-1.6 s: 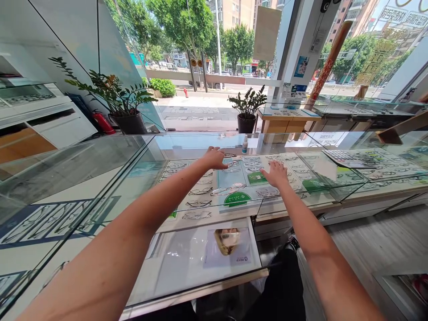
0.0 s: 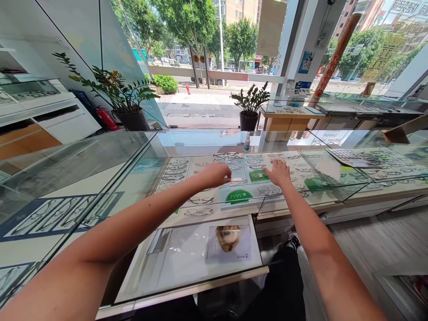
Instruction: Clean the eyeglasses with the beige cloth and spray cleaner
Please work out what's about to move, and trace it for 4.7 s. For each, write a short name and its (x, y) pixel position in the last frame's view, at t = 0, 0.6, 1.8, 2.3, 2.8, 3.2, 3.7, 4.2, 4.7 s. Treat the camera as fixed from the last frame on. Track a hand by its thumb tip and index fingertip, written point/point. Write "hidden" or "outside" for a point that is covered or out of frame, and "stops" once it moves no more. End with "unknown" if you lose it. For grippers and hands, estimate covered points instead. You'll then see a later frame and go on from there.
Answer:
thin pinkish eyeglasses: (234, 177) (232, 164) (228, 161) (228, 161) (228, 161) (228, 161) hidden hidden hidden
bunch of thin wire eyeglasses: hidden hidden hidden hidden hidden (225, 196) (241, 242) (223, 149) (228, 145)
left hand: (228, 180)/(228, 181) (230, 160)/(227, 160) unknown

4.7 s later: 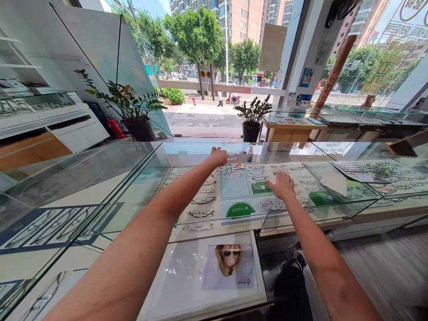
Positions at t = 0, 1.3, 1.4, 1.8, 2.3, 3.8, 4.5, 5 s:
thin metal eyeglasses: (198, 226) (198, 226) (198, 226) (198, 226) (199, 226) (194, 167) (197, 173) (196, 175)
left hand: (228, 163)/(227, 157) (171, 189)/(168, 190) (154, 193)/(150, 195) (141, 188)/(143, 192) (141, 187)/(143, 191) stops
right hand: (268, 180)/(277, 173) (269, 180)/(278, 174) (270, 179)/(276, 174) (178, 293)/(187, 289) (200, 231)/(202, 223) (198, 169)/(199, 172) (198, 174)/(199, 175) (196, 175)/(198, 177)

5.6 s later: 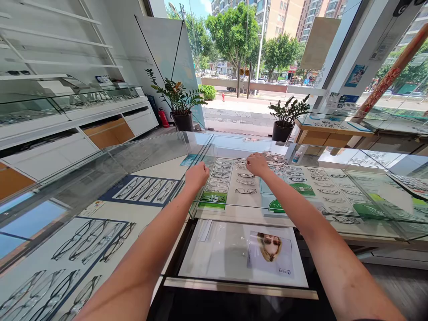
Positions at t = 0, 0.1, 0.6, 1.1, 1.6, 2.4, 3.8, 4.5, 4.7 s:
bunch of black half-rim eyeglasses: (245, 187) (245, 187) (245, 187) (244, 188) (243, 182) (229, 242) (244, 157) stops
right hand: (248, 164)/(248, 166) (248, 164)/(247, 165) (224, 245)/(227, 243) (247, 193)/(246, 185) (242, 190)/(242, 184) (235, 242)/(235, 243) (247, 157)/(248, 156) (247, 156)/(247, 158) (242, 155)/(241, 153)

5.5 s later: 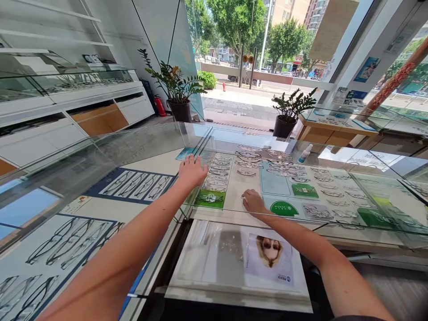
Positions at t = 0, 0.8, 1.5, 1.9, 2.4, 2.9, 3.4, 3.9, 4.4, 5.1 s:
bunch of dark-framed eyeglasses: (246, 172) (245, 169) (238, 191) (233, 273) (246, 137) (245, 145) (245, 146) (246, 146) (246, 145) (249, 144)
right hand: (245, 199)/(242, 199) (242, 174)/(243, 168) (245, 195)/(240, 188) (246, 265)/(232, 262) (252, 138)/(250, 140) (247, 147)/(249, 142) (249, 146)/(250, 143) (247, 144)/(249, 142) (249, 143)/(251, 144) (205, 194)/(215, 203)

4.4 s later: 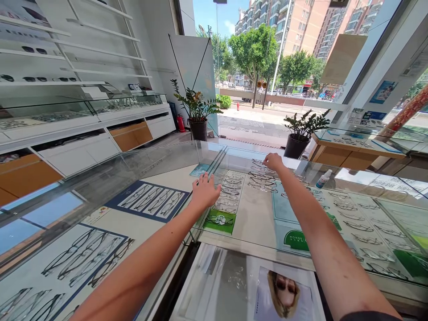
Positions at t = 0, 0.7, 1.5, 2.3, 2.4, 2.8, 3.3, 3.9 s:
bunch of black thin-rim eyeglasses: (220, 219) (220, 219) (219, 219) (220, 212) (220, 212) (220, 210) (223, 246) (229, 184)
right hand: (264, 163)/(265, 164) (222, 224)/(230, 232) (221, 225)/(222, 219) (222, 215)/(224, 209) (222, 215)/(224, 209) (224, 211)/(225, 210) (233, 248)/(232, 252) (236, 181)/(239, 186)

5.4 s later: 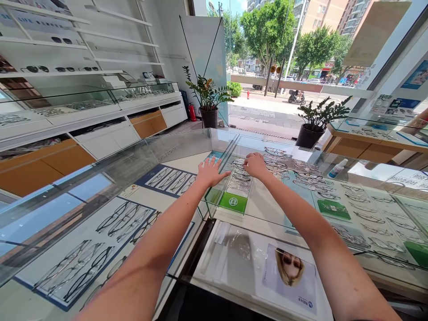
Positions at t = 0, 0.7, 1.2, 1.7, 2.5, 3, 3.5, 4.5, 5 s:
bunch of light metal eyeglasses: (238, 186) (238, 186) (238, 186) (238, 186) (238, 186) (240, 182) (240, 179) (284, 197) (252, 152)
right hand: (244, 164)/(244, 166) (245, 164)/(244, 166) (248, 160)/(249, 161) (273, 155)/(286, 164) (284, 151)/(294, 161) (280, 152)/(290, 161) (278, 152)/(287, 162) stops

